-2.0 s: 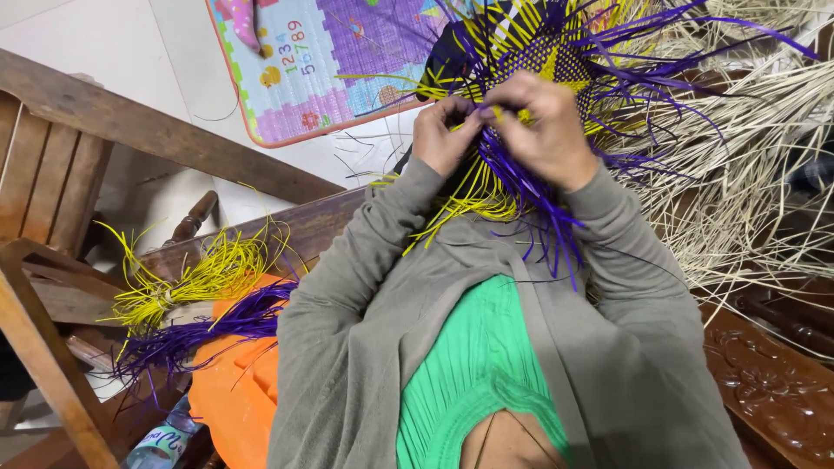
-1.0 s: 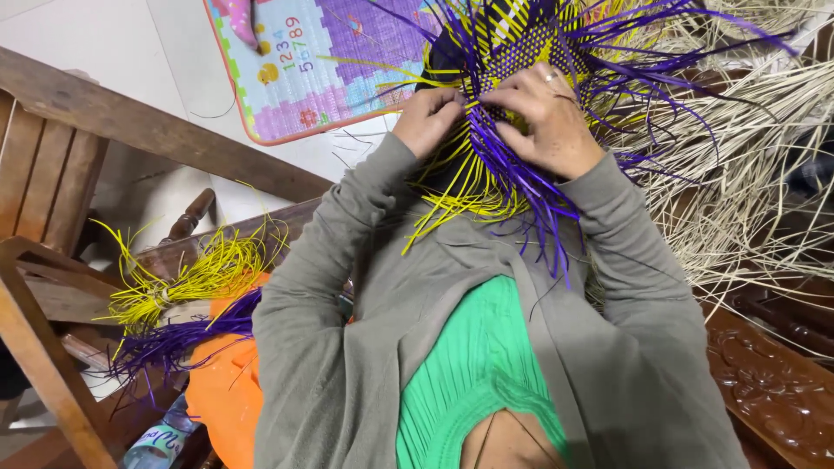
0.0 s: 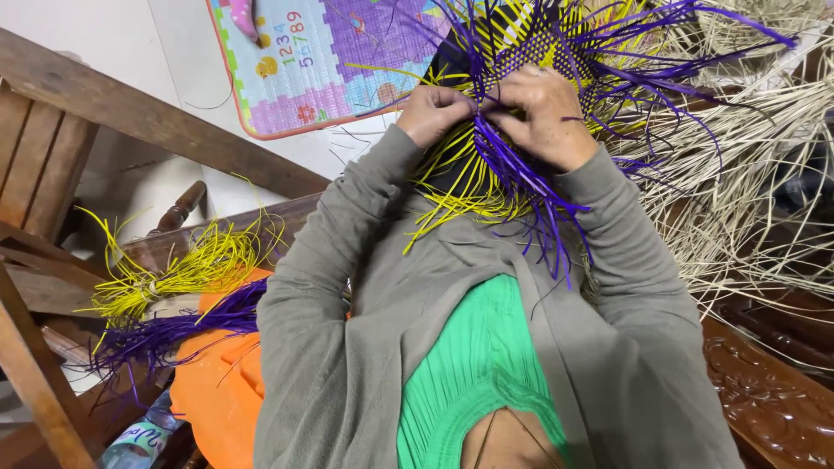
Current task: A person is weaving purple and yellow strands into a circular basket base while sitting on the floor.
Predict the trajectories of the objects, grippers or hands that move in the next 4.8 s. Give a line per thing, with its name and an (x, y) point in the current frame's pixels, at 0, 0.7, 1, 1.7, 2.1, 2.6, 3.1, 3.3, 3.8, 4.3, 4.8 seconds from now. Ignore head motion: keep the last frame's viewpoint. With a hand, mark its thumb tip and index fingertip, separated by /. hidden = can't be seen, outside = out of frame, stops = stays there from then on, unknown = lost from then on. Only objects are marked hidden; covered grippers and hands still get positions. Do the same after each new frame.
purple and yellow woven basket base: (540, 70) (544, 75) (540, 73) (542, 78) (541, 82) (542, 80) (542, 107) (541, 106) (545, 118) (544, 119) (544, 109)
left hand: (468, 109)/(472, 115) (471, 108)/(472, 110) (470, 106)/(476, 107) (477, 110)/(473, 107) (476, 110)/(477, 108) (478, 114)/(475, 101) (478, 102)/(474, 104) (482, 108)/(472, 109) (471, 140)/(473, 134) (481, 141)/(480, 138) (481, 140)/(483, 136)
right hand: (491, 115)/(497, 107) (489, 96)/(493, 83) (497, 111)/(499, 101) (491, 96)/(493, 87) (503, 135)/(500, 130) (495, 104)/(491, 90) (446, 157)/(441, 152) (426, 184)/(423, 175) (490, 206)/(492, 200) (481, 203)/(484, 198) (502, 136)/(496, 125)

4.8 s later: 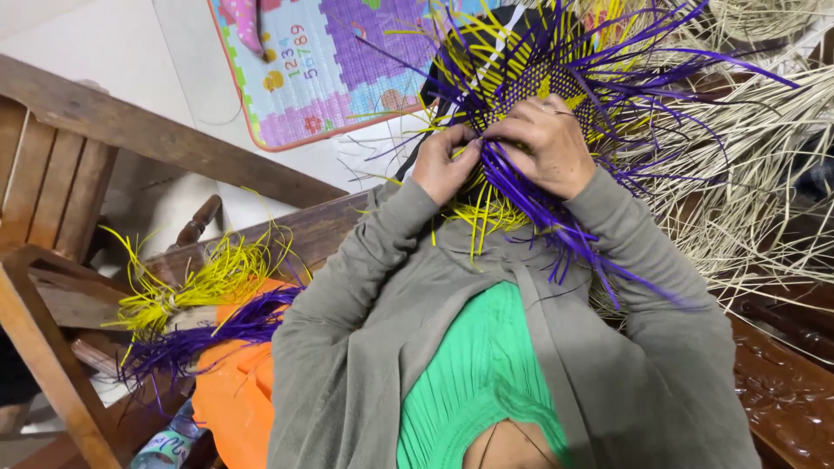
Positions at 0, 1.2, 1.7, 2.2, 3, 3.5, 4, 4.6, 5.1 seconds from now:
purple and yellow woven basket base: (537, 109) (556, 124) (567, 124) (560, 116) (563, 116) (543, 112) (550, 112) (550, 119) (550, 119)
left hand: (476, 143)/(479, 139) (492, 148)/(490, 142) (494, 142)/(499, 152) (492, 143)/(489, 146) (483, 135)/(486, 143) (486, 136)/(479, 134) (491, 129)/(489, 130) (492, 134)/(486, 131) (497, 140)/(490, 136)
right hand: (494, 140)/(488, 129) (503, 139)/(508, 132) (522, 146)/(522, 135) (508, 127)/(505, 121) (514, 145)/(512, 146) (501, 127)/(509, 119) (505, 120)/(504, 111) (505, 206)/(510, 219) (532, 149)/(532, 117)

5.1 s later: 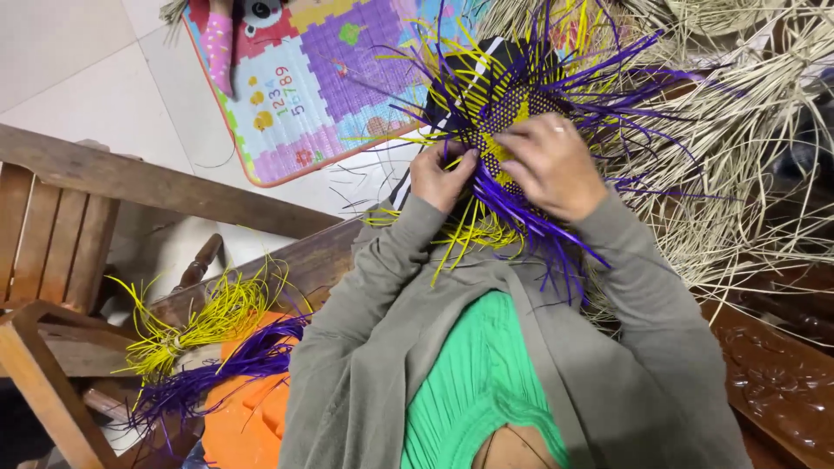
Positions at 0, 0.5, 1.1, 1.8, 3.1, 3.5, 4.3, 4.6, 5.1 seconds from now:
purple and yellow woven basket base: (519, 133) (517, 148) (517, 132) (504, 123) (512, 140) (510, 132) (528, 161) (533, 159) (532, 152)
left hand: (473, 156)/(467, 153) (470, 156)/(463, 159) (472, 151)/(457, 140) (462, 150)/(454, 143) (455, 156)/(447, 161) (452, 150)/(448, 151) (450, 179)/(450, 171) (461, 179)/(462, 182) (462, 175)/(459, 178)
right hand: (503, 162)/(500, 132) (492, 88)/(494, 61) (474, 161)/(478, 138) (468, 151)/(458, 131) (407, 231)/(397, 227) (438, 240)/(426, 234) (485, 174)/(478, 171) (474, 172)/(481, 168) (478, 166)/(488, 160)

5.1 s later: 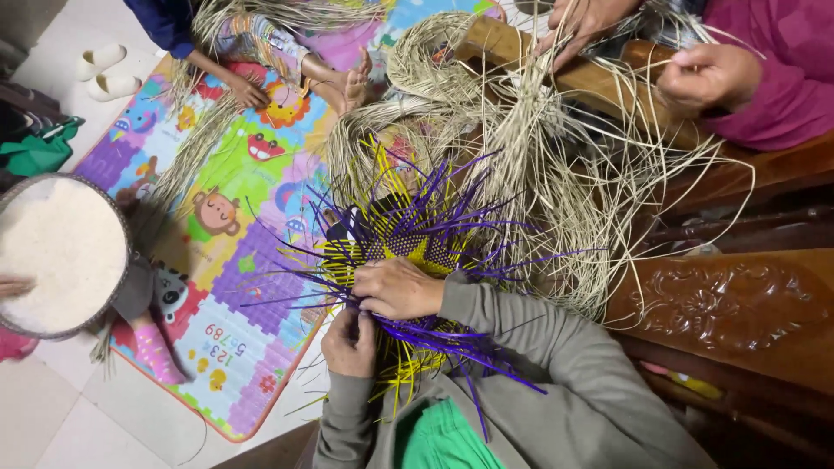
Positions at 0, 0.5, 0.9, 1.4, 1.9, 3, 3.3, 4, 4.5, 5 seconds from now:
purple and yellow woven basket base: (400, 268) (400, 267) (397, 271) (396, 274) (388, 267) (377, 271) (378, 271) (383, 269) (377, 260) (388, 262)
left hand: (363, 316)/(364, 318) (365, 316)/(369, 318) (358, 318)/(363, 319) (357, 322)/(362, 326) (356, 323)/(356, 321) (352, 320)/(353, 321) (349, 315)/(348, 321) (350, 303)/(346, 311) (343, 298)/(342, 303) (349, 307)/(343, 309)
right hand: (365, 305)/(371, 296) (361, 303)/(362, 296) (360, 306)/(359, 302) (373, 321)/(367, 318) (354, 311)/(351, 308) (344, 308)/(343, 313) (348, 311)/(347, 310) (361, 329)/(355, 308) (364, 320)/(361, 305) (368, 316)/(368, 301)

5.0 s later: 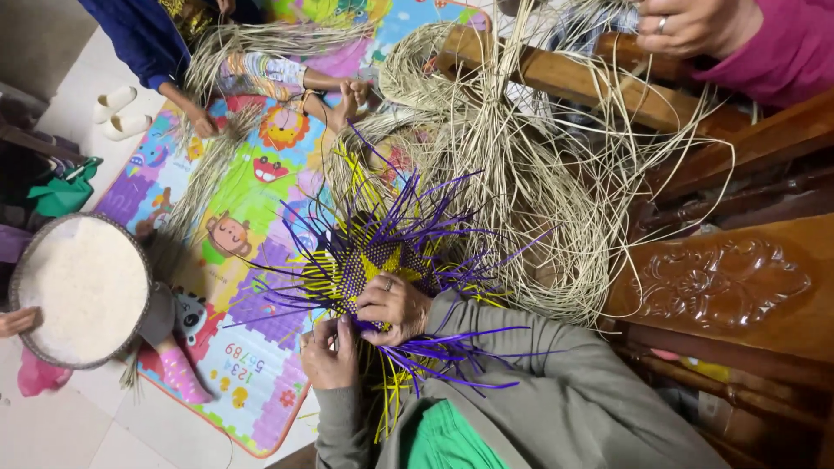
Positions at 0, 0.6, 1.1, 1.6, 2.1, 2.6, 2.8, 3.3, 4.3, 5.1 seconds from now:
left hand: (345, 321)/(340, 324) (346, 321)/(342, 320) (327, 367)/(327, 369) (301, 404)/(297, 408) (308, 343)/(302, 336) (336, 309)/(338, 306) (349, 309)/(350, 311) (359, 298)/(349, 298) (352, 303)/(341, 306) (352, 303)/(345, 302)
right hand: (363, 329)/(361, 314) (361, 325)/(355, 310) (363, 322)/(363, 308) (365, 320)/(365, 306) (364, 324)/(366, 308) (362, 317)/(364, 302) (355, 321)/(358, 305) (352, 318)/(345, 293) (357, 311)/(343, 297) (355, 305)/(343, 294)

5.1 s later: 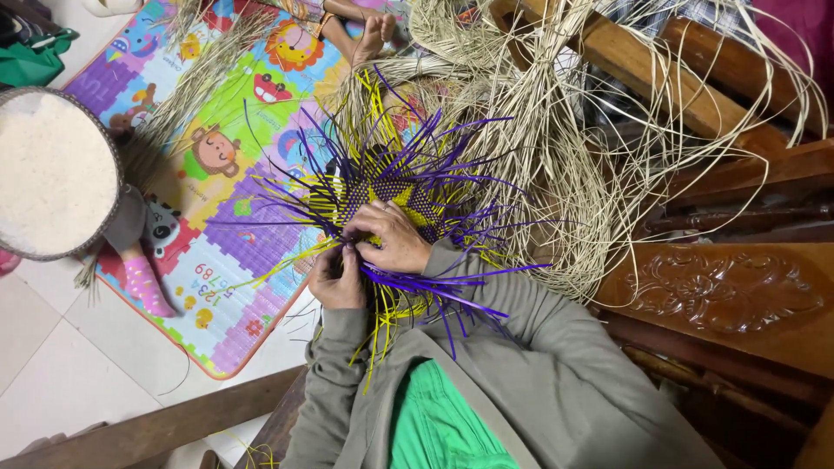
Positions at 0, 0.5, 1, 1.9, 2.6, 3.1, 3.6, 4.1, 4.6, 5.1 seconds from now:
purple and yellow woven basket base: (387, 212) (388, 211) (390, 211) (386, 221) (374, 216) (371, 214) (371, 212) (367, 211) (370, 204) (372, 204)
left hand: (353, 245)/(346, 243) (349, 245)/(347, 247) (352, 242)/(349, 242) (353, 245)/(352, 250) (337, 251)/(342, 244) (341, 248)/(345, 246) (347, 240)/(353, 244) (340, 244)/(338, 237) (345, 238)/(345, 234) (352, 239)/(344, 234)
right hand: (358, 248)/(348, 234) (359, 239)/(359, 233) (367, 250)/(361, 252) (336, 297)/(338, 300) (363, 245)/(345, 239) (346, 235)/(340, 227) (350, 236)/(342, 238) (341, 231)/(336, 224) (361, 244)/(356, 243) (351, 234)/(338, 228)

